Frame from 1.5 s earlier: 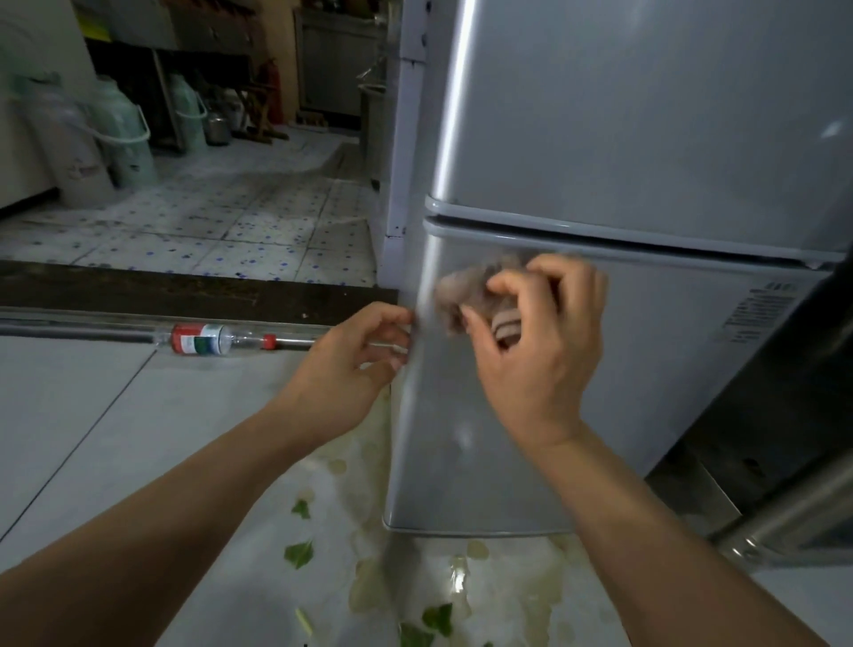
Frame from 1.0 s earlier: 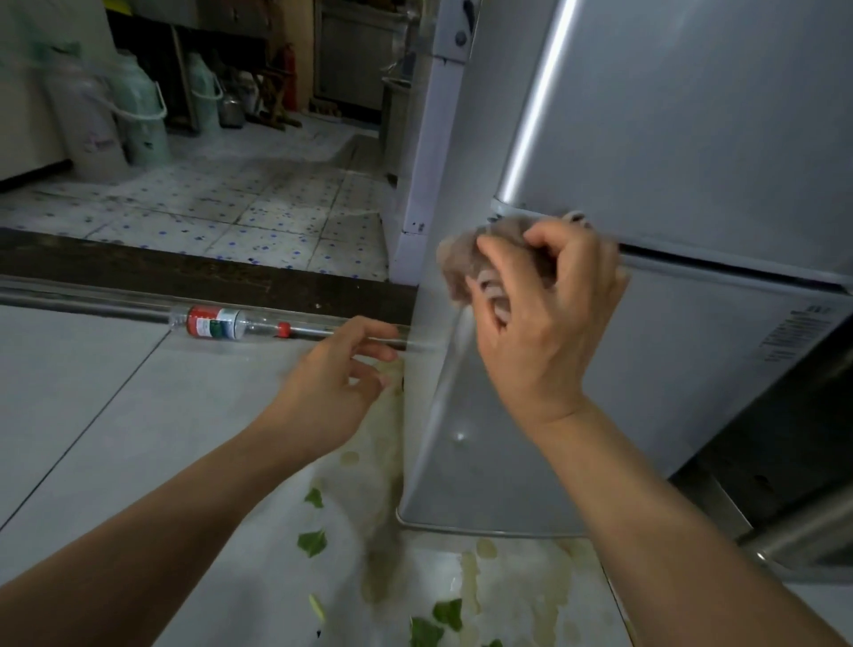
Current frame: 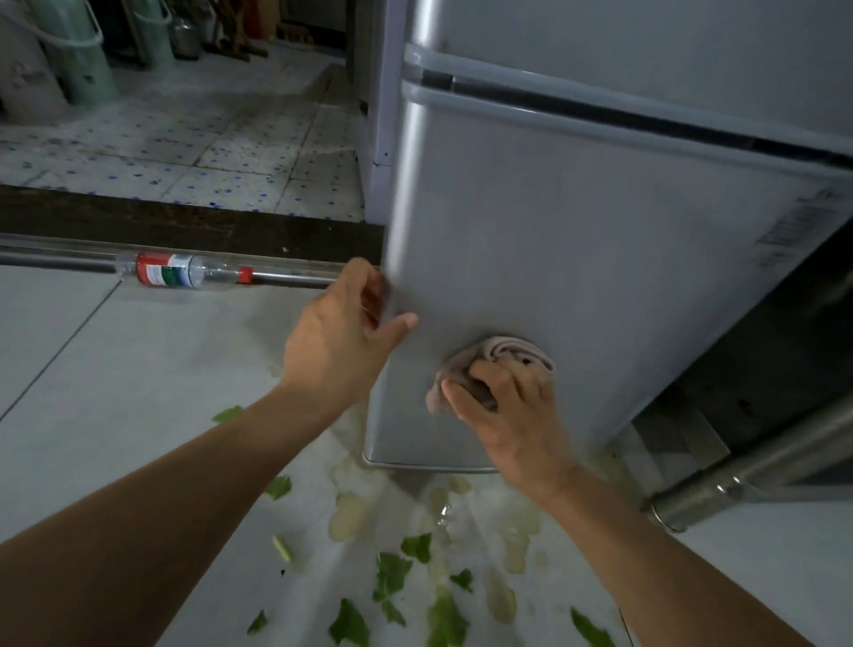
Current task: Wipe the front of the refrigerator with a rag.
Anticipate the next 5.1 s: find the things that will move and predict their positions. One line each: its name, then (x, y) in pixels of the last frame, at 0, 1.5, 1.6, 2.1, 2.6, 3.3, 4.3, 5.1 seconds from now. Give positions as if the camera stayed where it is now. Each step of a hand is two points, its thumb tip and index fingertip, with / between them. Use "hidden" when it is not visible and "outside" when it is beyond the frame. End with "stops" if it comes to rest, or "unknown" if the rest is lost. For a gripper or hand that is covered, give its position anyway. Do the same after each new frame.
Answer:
pinkish-brown rag: (488, 368) (643, 394) (697, 344) (628, 411) (596, 411) (511, 412) (451, 400) (412, 438)
left hand: (415, 311)/(384, 290) (400, 354)/(376, 334) (400, 353)/(379, 335) (399, 352)/(381, 334) (387, 373)/(375, 366) (387, 373)/(378, 362) (347, 423)/(371, 373) (307, 441)/(321, 396)
right hand: (475, 387)/(447, 374) (636, 409)/(656, 382) (682, 356)/(715, 329) (619, 424)/(644, 409) (581, 425)/(592, 420) (505, 407)/(523, 402) (433, 421)/(395, 409) (391, 483)/(359, 458)

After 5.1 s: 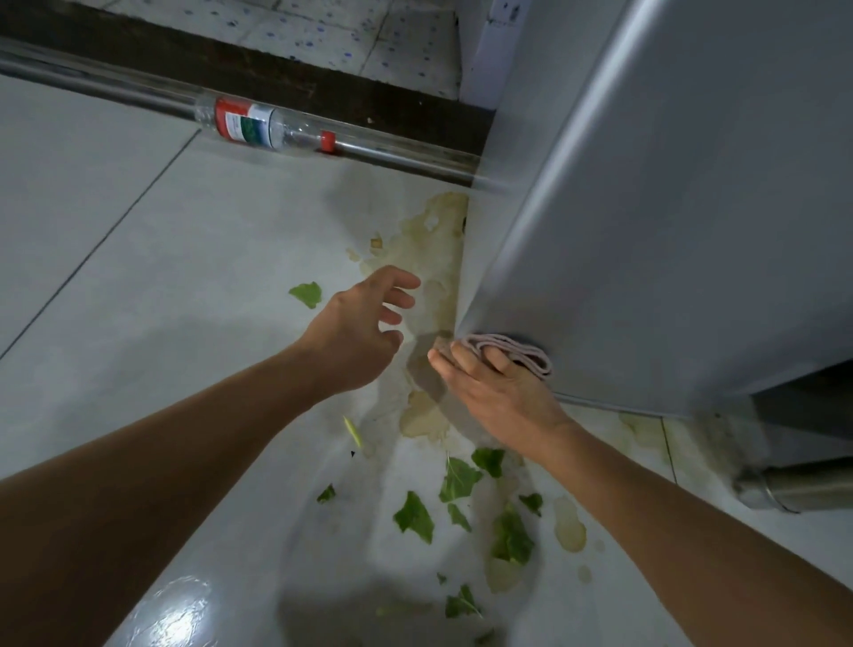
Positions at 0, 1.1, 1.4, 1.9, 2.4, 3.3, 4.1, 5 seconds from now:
pinkish-brown rag: (504, 351) (643, 382) (674, 356) (748, 369) (807, 373) (662, 429) (663, 426) (454, 379)
left hand: (398, 329)/(419, 282) (493, 308)/(475, 299) (492, 309)/(477, 298) (492, 309)/(475, 301) (496, 311)/(475, 301) (499, 311)/(474, 294) (498, 312)/(470, 296) (394, 330)/(428, 295)
right hand: (472, 393)/(441, 360) (637, 414)/(596, 392) (684, 367)/(678, 343) (754, 382)/(759, 366) (796, 393)/(812, 377) (690, 427)/(701, 419) (685, 418)/(701, 418) (491, 380)/(496, 368)

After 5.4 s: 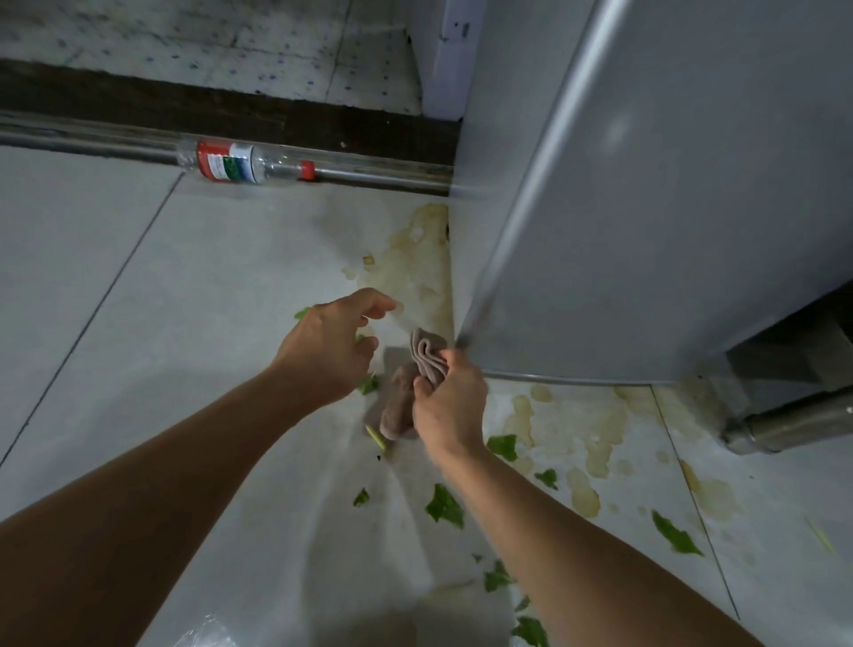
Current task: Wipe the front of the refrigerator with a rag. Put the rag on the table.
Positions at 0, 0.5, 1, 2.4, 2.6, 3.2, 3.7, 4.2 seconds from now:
pinkish-brown rag: (412, 378) (498, 338) (590, 382) hidden hidden hidden hidden hidden
left hand: (371, 335)/(392, 303) (386, 337)/(400, 306) (439, 346)/(451, 310) unknown
right hand: (422, 372)/(433, 350) (471, 361)/(460, 335) (576, 431)/(573, 416) unknown

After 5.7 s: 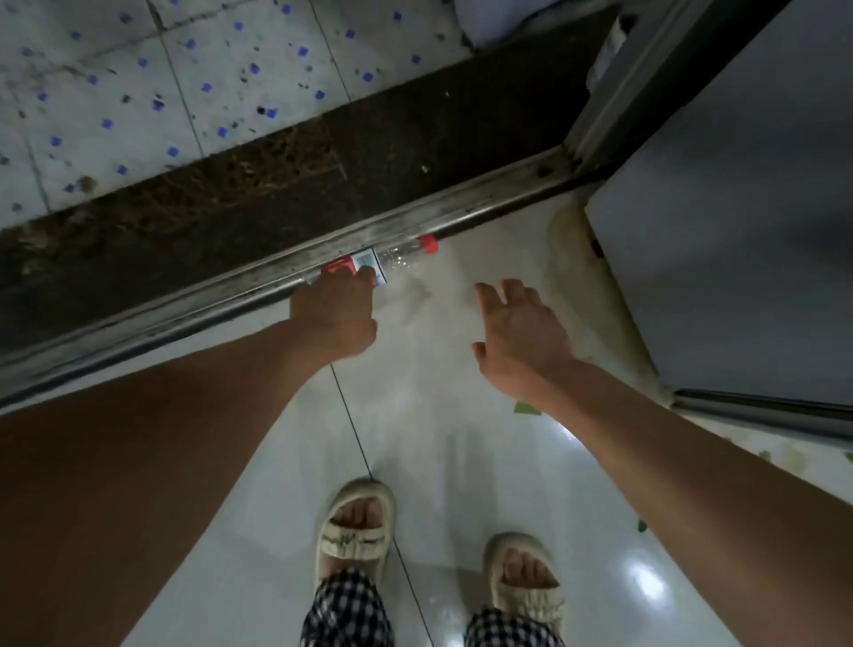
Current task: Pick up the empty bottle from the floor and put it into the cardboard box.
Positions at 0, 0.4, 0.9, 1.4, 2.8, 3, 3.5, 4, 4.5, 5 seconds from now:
clear bottle with red cap and red-white label: (368, 267) (370, 267) (385, 282) (464, 339) outside outside (834, 563) outside outside outside
small clear bottle with pale blue label: hidden hidden hidden (840, 627) (840, 627) (840, 627) (844, 615) outside outside outside
left hand: (373, 318)/(370, 274) (369, 295)/(358, 256) (385, 309)/(373, 267) (454, 378)/(447, 295) outside outside (849, 598)/(844, 538) outside outside outside
right hand: (477, 338)/(480, 284) (449, 336)/(454, 289) (466, 358)/(471, 307) (533, 452)/(552, 371) outside outside (823, 623)/outside outside outside outside

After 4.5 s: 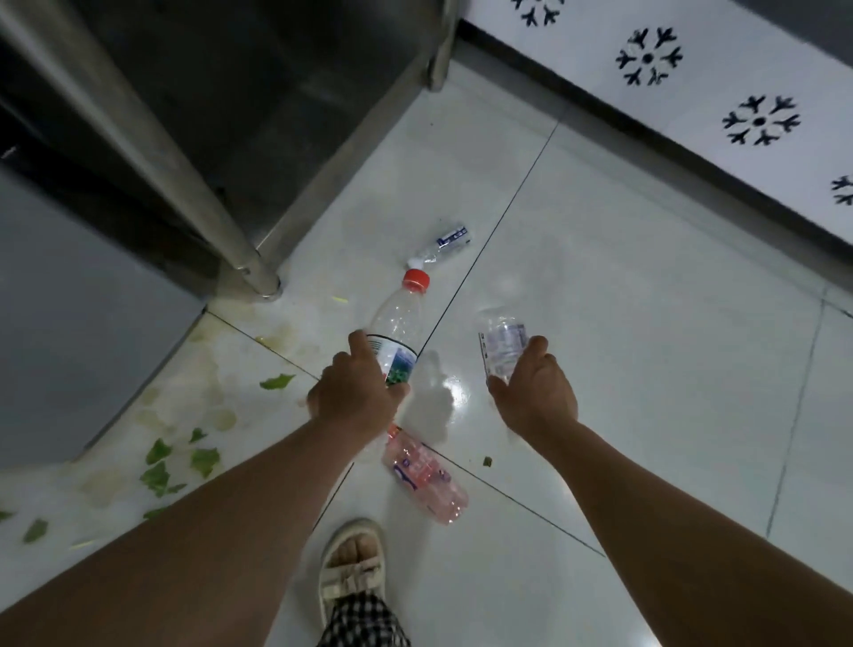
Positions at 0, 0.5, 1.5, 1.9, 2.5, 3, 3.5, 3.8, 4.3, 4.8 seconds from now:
clear bottle with red cap and red-white label: (391, 354) (435, 305) (464, 306) (464, 307) (464, 307) (464, 307) (464, 307) (464, 307) (478, 297) (624, 167)
small clear bottle with pale blue label: (504, 350) (510, 266) (487, 271) stops
pink plastic bottle: (425, 476) (425, 476) (425, 476) (425, 476) (425, 476) (425, 445) (430, 359) (428, 351) (433, 341) (563, 199)
left hand: (406, 381)/(364, 339) (449, 319)/(413, 298) (474, 310)/(441, 313) (447, 390)/(408, 389) (455, 470)/(408, 477) (454, 448)/(410, 458) (461, 368)/(407, 369) (453, 361)/(407, 359) (459, 353)/(409, 350) (605, 231)/(507, 209)
right hand: (491, 375)/(527, 352) (500, 282)/(527, 264) (484, 287)/(498, 262) (499, 334)/(496, 298) (494, 433)/(464, 405) (503, 414)/(471, 389) (516, 339)/(504, 301) (478, 336)/(479, 288) (497, 322)/(498, 280) (662, 213)/(666, 140)

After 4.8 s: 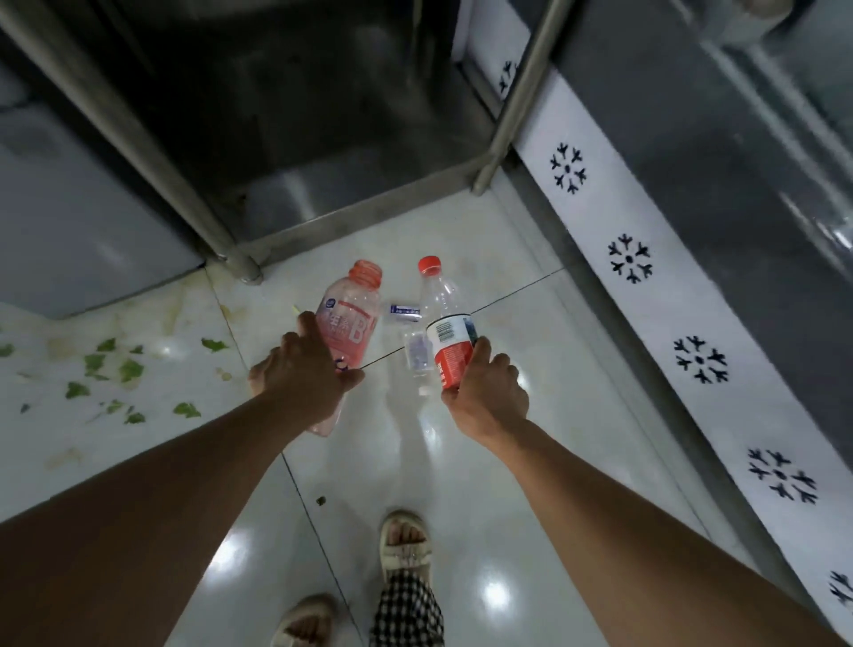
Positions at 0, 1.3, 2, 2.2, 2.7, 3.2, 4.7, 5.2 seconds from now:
clear bottle with red cap and red-white label: (450, 335) hidden hidden hidden hidden hidden hidden outside
pink plastic bottle: (343, 334) hidden hidden hidden hidden hidden hidden outside

